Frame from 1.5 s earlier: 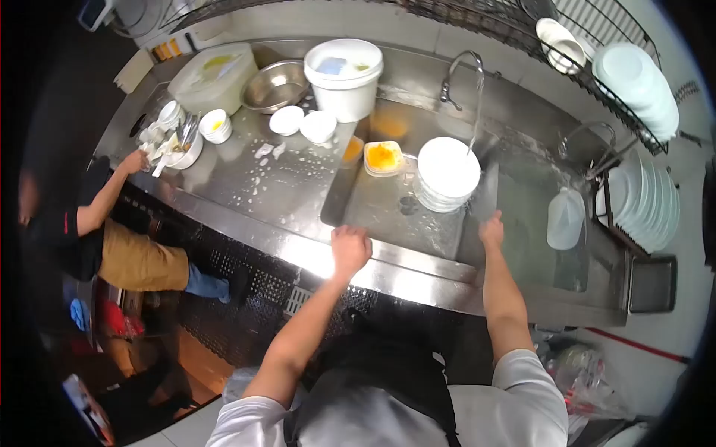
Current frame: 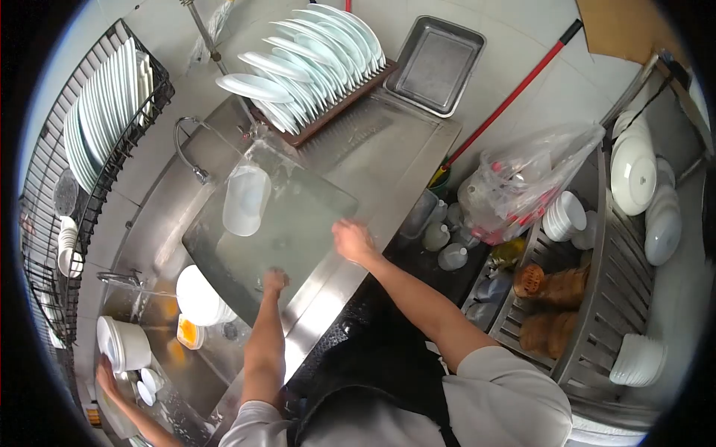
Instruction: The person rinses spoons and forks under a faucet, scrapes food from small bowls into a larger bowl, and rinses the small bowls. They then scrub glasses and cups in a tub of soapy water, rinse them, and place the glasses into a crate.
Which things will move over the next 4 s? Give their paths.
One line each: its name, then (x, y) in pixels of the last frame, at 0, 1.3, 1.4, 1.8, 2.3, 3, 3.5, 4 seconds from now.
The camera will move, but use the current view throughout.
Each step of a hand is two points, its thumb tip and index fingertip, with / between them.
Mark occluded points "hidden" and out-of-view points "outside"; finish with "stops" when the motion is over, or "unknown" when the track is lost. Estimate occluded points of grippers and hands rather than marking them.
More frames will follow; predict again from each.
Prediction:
translucent plastic jug: (246, 198) (246, 198) (246, 198) (246, 198) (246, 198) (246, 198) (235, 205) (265, 200)
left hand: (285, 273)/(288, 276) (284, 285)/(281, 292) (283, 285)/(280, 293) (280, 289)/(278, 295) (282, 291)/(280, 296) (281, 292)/(281, 295) (246, 208)/(215, 216) (278, 211)/(271, 209)
right hand: (339, 235)/(337, 232) (392, 164)/(393, 165) stops

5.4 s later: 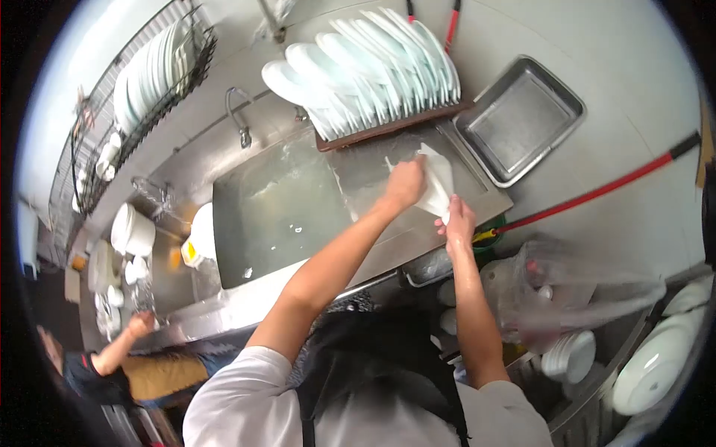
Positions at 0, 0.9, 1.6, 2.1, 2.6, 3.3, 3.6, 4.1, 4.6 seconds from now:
translucent plastic jug: (434, 182) (439, 169) (439, 167) (446, 167) (454, 158) stops
left hand: (424, 177)/(422, 163) (265, 267)/(262, 265) (259, 263)/(250, 259) (262, 260)/(260, 262) (245, 225)/(225, 214) (249, 231)/(237, 224) (307, 252)/(303, 256) (256, 273)/(253, 272) (255, 281)/(254, 279)
right hand: (455, 198)/(445, 200) (467, 197)/(469, 196) (455, 198)/(463, 202) (448, 200)/(458, 202) (452, 193)/(466, 191) (453, 194)/(459, 197) (427, 220)/(432, 219) (454, 203)/(460, 209) (457, 198)/(460, 202)

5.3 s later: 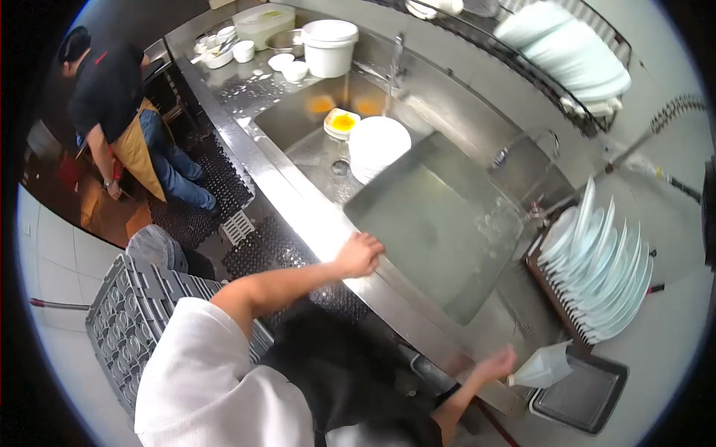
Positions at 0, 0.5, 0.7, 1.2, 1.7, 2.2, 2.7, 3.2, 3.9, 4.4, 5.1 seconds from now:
stack of small white bowls with yellow sauce: (244, 51) (244, 51) (244, 51) (244, 51) (242, 50) (249, 62) (240, 73) (235, 66) (263, 70) (270, 60) (270, 60)
small shallow white bowl: (281, 61) (281, 61) (281, 61) (281, 61) (281, 61) (281, 61) (280, 60) (247, 55) (264, 65) (271, 55) (271, 55)
chrome gooseneck faucet: (397, 50) (397, 50) (397, 50) (407, 50) (415, 53) stops
left hand: (374, 258)/(378, 252) (286, 184)/(286, 171) (261, 144)/(259, 135) (237, 118)/(238, 113) (235, 48)/(235, 58) (241, 60)/(244, 63) (234, 69)/(235, 74) (228, 51)/(237, 63) (257, 59)/(262, 65) (218, 46)/(220, 46) (208, 50)/(205, 55)
right hand: (505, 349)/(503, 348) (461, 179)/(454, 181) (400, 91)/(400, 94) (404, 76)/(407, 81) (306, 118)/(307, 122) (290, 74)/(295, 77) (274, 65)/(273, 71) (249, 57)/(249, 62) (294, 72)/(292, 75) (266, 61)/(267, 62) (215, 48)/(218, 48)

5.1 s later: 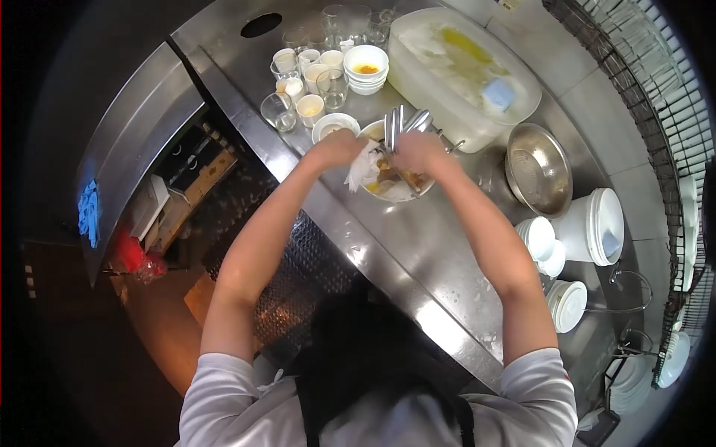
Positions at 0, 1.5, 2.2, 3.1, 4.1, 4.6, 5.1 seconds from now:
large white bowl with food scraps: (395, 165) (406, 168) (421, 168) (430, 161) stops
bunch of metal spoons and forks: (407, 134) (435, 170) (454, 174) (469, 189) (442, 187) (443, 179) (422, 174)
left hand: (367, 149)/(352, 152) (377, 181)/(376, 177) (396, 165)/(394, 163) (404, 152)/(399, 149) (435, 175)/(437, 179) (440, 171)/(437, 174) (417, 165)/(415, 166)
right hand: (398, 157)/(403, 153) (432, 187)/(440, 165) (468, 182)/(467, 177) (467, 201)/(475, 205) (468, 176)/(470, 176) (458, 177)/(454, 181) (462, 185)/(461, 186)

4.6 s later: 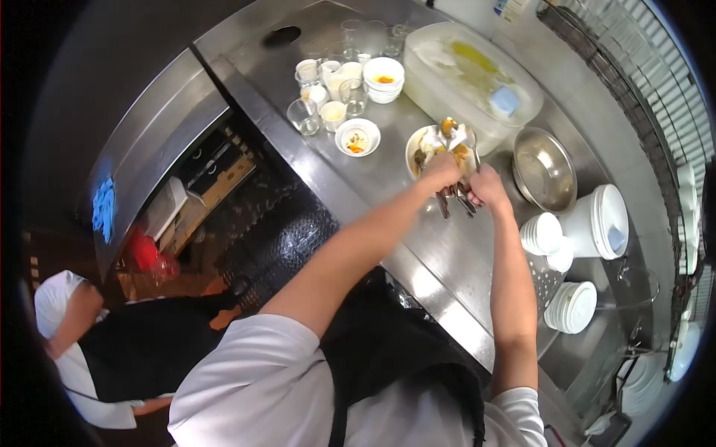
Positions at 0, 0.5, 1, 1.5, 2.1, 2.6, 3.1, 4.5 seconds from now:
bunch of metal spoons and forks: (456, 179) (441, 171) (437, 151) (430, 145) (426, 153) (410, 147) (400, 160) (400, 162)
left hand: (453, 170)/(451, 173) (434, 160)/(432, 162) (430, 157)/(429, 151) (432, 156)/(430, 151) (437, 160)/(431, 168) (418, 155)/(417, 155) (408, 152)/(409, 161) (411, 167)/(408, 169)
right hand: (470, 174)/(467, 179) (474, 179)/(474, 181) (474, 181)/(477, 177) (462, 184)/(475, 177) (422, 192)/(433, 177) (442, 170)/(443, 175) (445, 172)/(446, 172) (454, 184)/(458, 180)

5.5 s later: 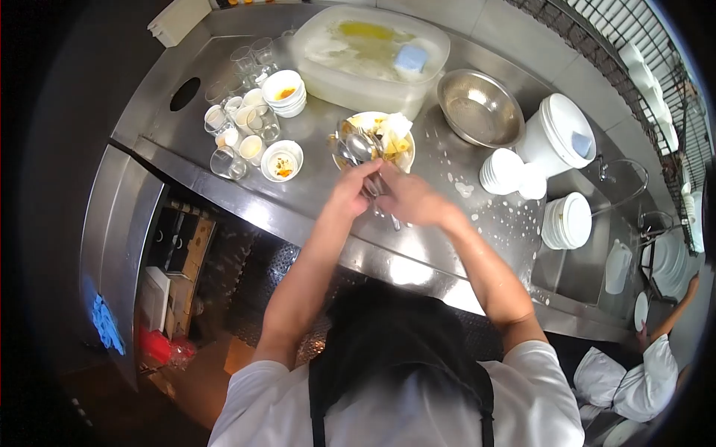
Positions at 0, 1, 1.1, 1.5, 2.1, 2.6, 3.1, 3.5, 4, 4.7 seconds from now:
bunch of metal spoons and forks: (365, 165) (331, 177) (333, 175) (357, 168) (342, 156) (484, 224) (578, 246) (594, 235) (591, 231) (576, 225)
chrome gooseneck faucet: (632, 163) (632, 163) (632, 163) (632, 163) (632, 163) (632, 163) (632, 163) (620, 151) (633, 163) (619, 146)
left hand: (376, 160)/(384, 162) (341, 173)/(345, 172) (344, 172)/(346, 170) (370, 157)/(368, 161) (364, 158)/(359, 156) (500, 242)/(496, 234) (581, 259)/(577, 257) (598, 242)/(594, 241) (590, 244)/(589, 240) (583, 229)/(578, 230)
right hand: (385, 193)/(381, 172) (417, 161)/(417, 167) (420, 166)/(421, 170) (410, 180)/(409, 182) (477, 224)/(470, 224) (501, 268)/(506, 254) (583, 266)/(582, 260) (607, 181)/(606, 178) (640, 184)/(638, 182) (590, 197)/(578, 199)

